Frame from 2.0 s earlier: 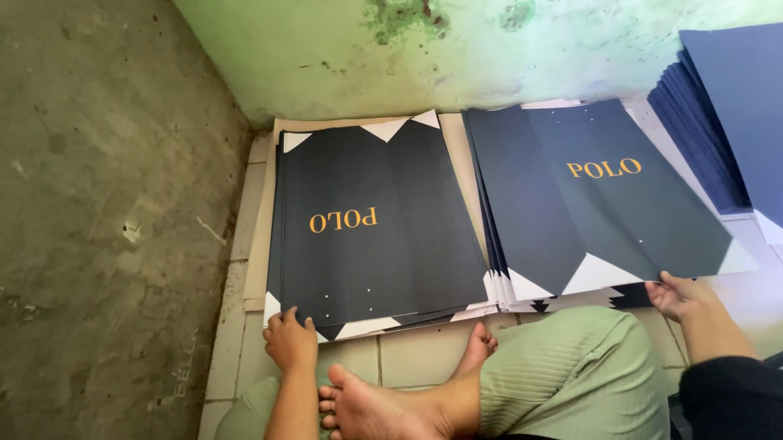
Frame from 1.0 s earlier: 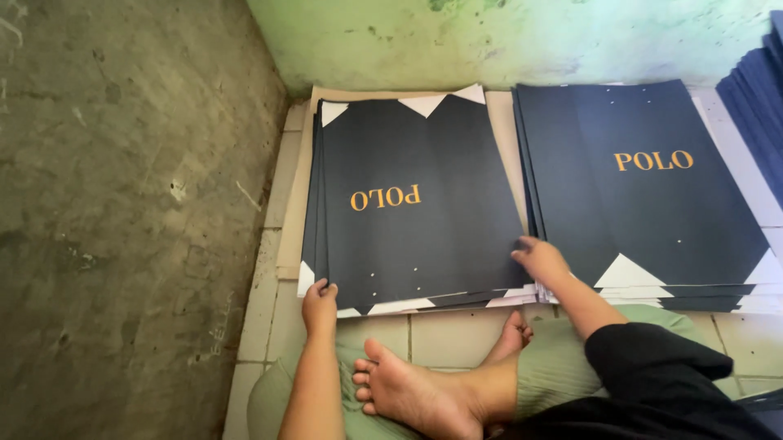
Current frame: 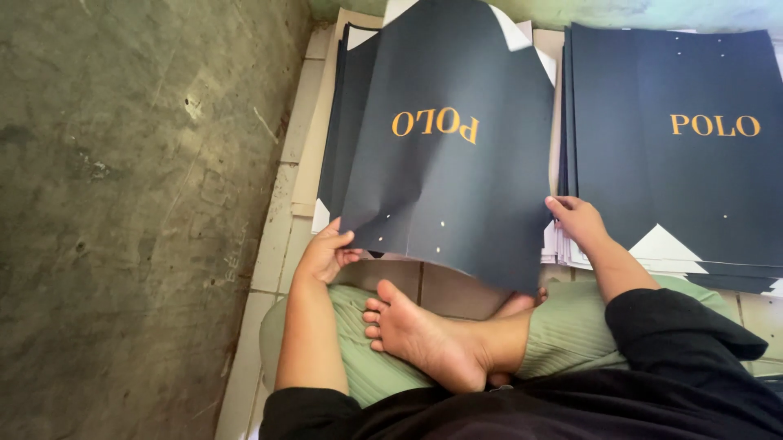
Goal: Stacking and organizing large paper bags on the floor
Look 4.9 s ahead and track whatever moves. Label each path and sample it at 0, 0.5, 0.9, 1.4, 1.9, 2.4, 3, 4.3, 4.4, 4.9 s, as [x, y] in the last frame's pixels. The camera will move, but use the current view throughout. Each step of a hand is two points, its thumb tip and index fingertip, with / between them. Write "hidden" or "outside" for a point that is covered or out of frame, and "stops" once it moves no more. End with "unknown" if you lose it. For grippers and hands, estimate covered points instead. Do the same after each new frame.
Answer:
navy POLO paper bag: [450, 141] [450, 170] [447, 152] [454, 195] [610, 112] [683, 132] [693, 153] [698, 146] stops
navy POLO paper bag: hidden [383, 86] [383, 86] [383, 86] [383, 86] [383, 86] [383, 86] [454, 135] [452, 136] [431, 173]
left hand: [349, 229]/[349, 218] [407, 238]/[396, 228] [377, 234]/[367, 235] [226, 279]/[220, 236] [328, 154]/[320, 111] [346, 248]/[337, 234] [352, 242]/[339, 229] [364, 221]/[369, 220] [385, 228]/[387, 231] [319, 241]/[323, 220]
right hand: [548, 200]/[556, 203] [542, 215]/[551, 207] [555, 204]/[565, 186] [615, 192]/[630, 145] [712, 208]/[711, 199] [704, 238]/[713, 220] [665, 252]/[665, 249] [642, 232]/[639, 236] [630, 227]/[625, 228] [634, 207]/[641, 186]

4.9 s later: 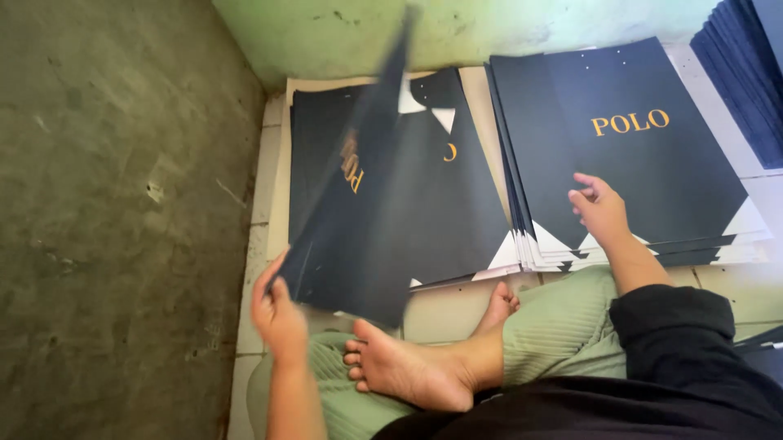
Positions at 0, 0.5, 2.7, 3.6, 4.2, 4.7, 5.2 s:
navy POLO paper bag: [361, 202] [446, 286] [589, 148] [608, 135] [608, 135] hidden hidden
navy POLO paper bag: [440, 196] [440, 196] [440, 196] [374, 169] [435, 158] [585, 153] [600, 148]
left hand: [283, 279]/[283, 259] [177, 344]/[223, 319] [310, 278]/[300, 264] [319, 283]/[305, 275] [321, 288]/[308, 278] [310, 286]/[294, 276] [310, 285]/[294, 274]
right hand: [572, 198]/[575, 179] [599, 183]/[602, 164] [678, 220]/[715, 231] [481, 220]/[491, 203] [567, 200]/[571, 185] [717, 227]/[713, 226] [689, 244]/[689, 243]

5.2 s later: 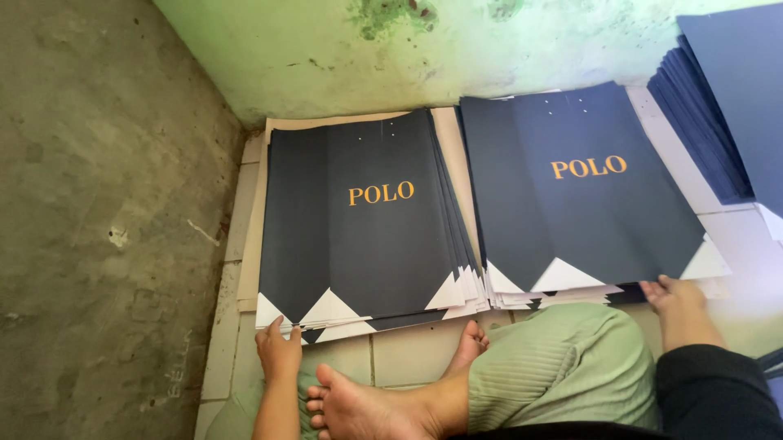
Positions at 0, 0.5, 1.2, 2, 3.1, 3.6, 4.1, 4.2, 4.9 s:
navy POLO paper bag: [357, 213] [357, 213] [357, 213] [363, 209] [551, 194] [568, 195] [502, 191] stops
left hand: [296, 327]/[280, 316] [288, 326]/[275, 316] [278, 321]/[264, 313] [302, 325]/[292, 314] [277, 328]/[265, 318] [275, 329]/[263, 321] [283, 317]/[282, 316] [291, 315]/[296, 320] [307, 312]/[313, 315]
right hand: [664, 278]/[664, 277] [602, 231]/[612, 212] [453, 266]/[465, 250] [454, 247]/[449, 239] [648, 262]/[645, 255] [668, 272]/[672, 267] [657, 262]/[705, 250] [629, 247]/[655, 232] [436, 277]/[434, 279]

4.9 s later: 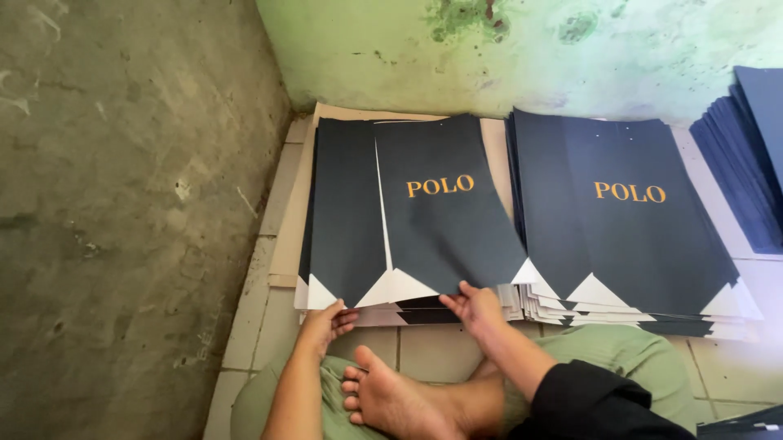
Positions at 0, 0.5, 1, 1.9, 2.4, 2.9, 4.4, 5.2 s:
navy POLO paper bag with white seam: [414, 205] [548, 223] [626, 223] [630, 212] [630, 212] [630, 212] hidden hidden
navy POLO paper bag: hidden [391, 215] [391, 215] [413, 212] [420, 216] [414, 215] [619, 218] [627, 212]
navy POLO paper bag: hidden hidden hidden hidden hidden hidden [437, 219] [409, 213]
left hand: [336, 298]/[341, 302] [320, 299]/[307, 294] [321, 306]/[306, 296] [321, 305]/[322, 300] [340, 310]/[348, 298] [355, 322]/[362, 309] [322, 314]/[319, 306] [338, 303]/[337, 301]
right hand: [467, 283]/[464, 285] [631, 282]/[628, 285] [668, 312]/[667, 309] [673, 296]/[698, 291] [462, 296]/[445, 311] [460, 286]/[461, 285] [642, 305]/[631, 313] [454, 288]/[448, 290]

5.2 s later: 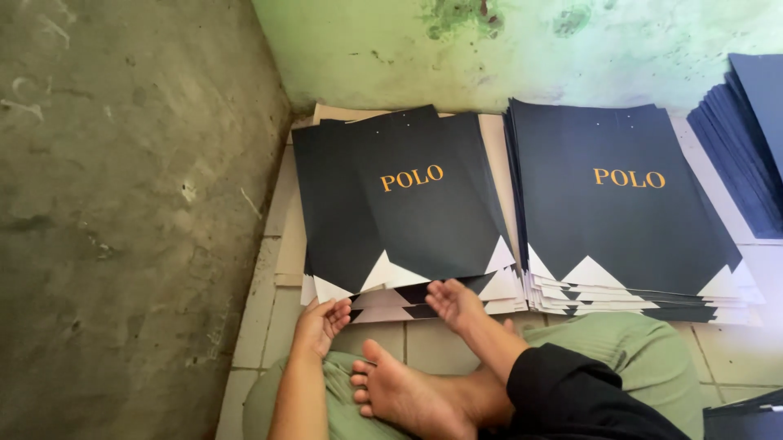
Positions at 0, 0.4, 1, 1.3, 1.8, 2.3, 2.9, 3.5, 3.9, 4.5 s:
navy POLO paper bag: [391, 202] [398, 207] [569, 190] [660, 163] [621, 198] [650, 188] [650, 188] [650, 188] hidden hidden
navy POLO paper bag: hidden hidden [393, 209] [393, 209] [397, 209] [412, 211] [403, 209] [484, 180] [498, 163] [503, 157]
left hand: [332, 298]/[331, 296] [349, 302]/[351, 302] [331, 304]/[319, 295] [330, 305]/[317, 295] [321, 299]/[321, 298] [343, 302]/[341, 293] [359, 307]/[359, 293] [379, 275]/[365, 243] [382, 275]/[371, 242] [374, 280]/[363, 248]
right hand: [446, 278]/[440, 281] [453, 260]/[455, 265] [664, 262]/[659, 261] [709, 273]/[708, 263] [633, 280]/[622, 286] [533, 290]/[526, 305] [494, 255]/[492, 260] [595, 275]/[579, 266] [603, 294]/[594, 269] [603, 288]/[581, 287]

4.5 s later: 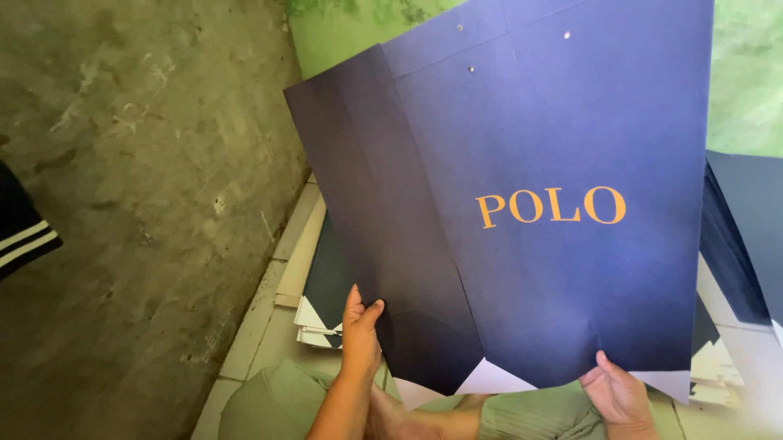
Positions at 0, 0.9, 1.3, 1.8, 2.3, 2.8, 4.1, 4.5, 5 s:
navy POLO paper bag: [514, 214] [515, 206] [531, 235] [587, 275] [605, 279] stops
navy POLO paper bag: [328, 269] [328, 269] [328, 269] [328, 269] [328, 269] [328, 269] [392, 251] [413, 262] [412, 260]
left hand: [380, 306]/[375, 275] [381, 305]/[375, 274] [418, 282]/[418, 258] [329, 314]/[325, 302] [309, 331]/[289, 308] [314, 330]/[297, 305] [417, 323]/[398, 286] [412, 336]/[425, 303] [415, 327]/[426, 297]
right hand: [599, 353]/[577, 348] [600, 342]/[590, 321] [626, 341]/[610, 332] [652, 368]/[652, 363] [667, 369]/[664, 372] [535, 315]/[536, 299] [424, 369]/[419, 336] [465, 330]/[477, 312] [465, 330]/[474, 312]

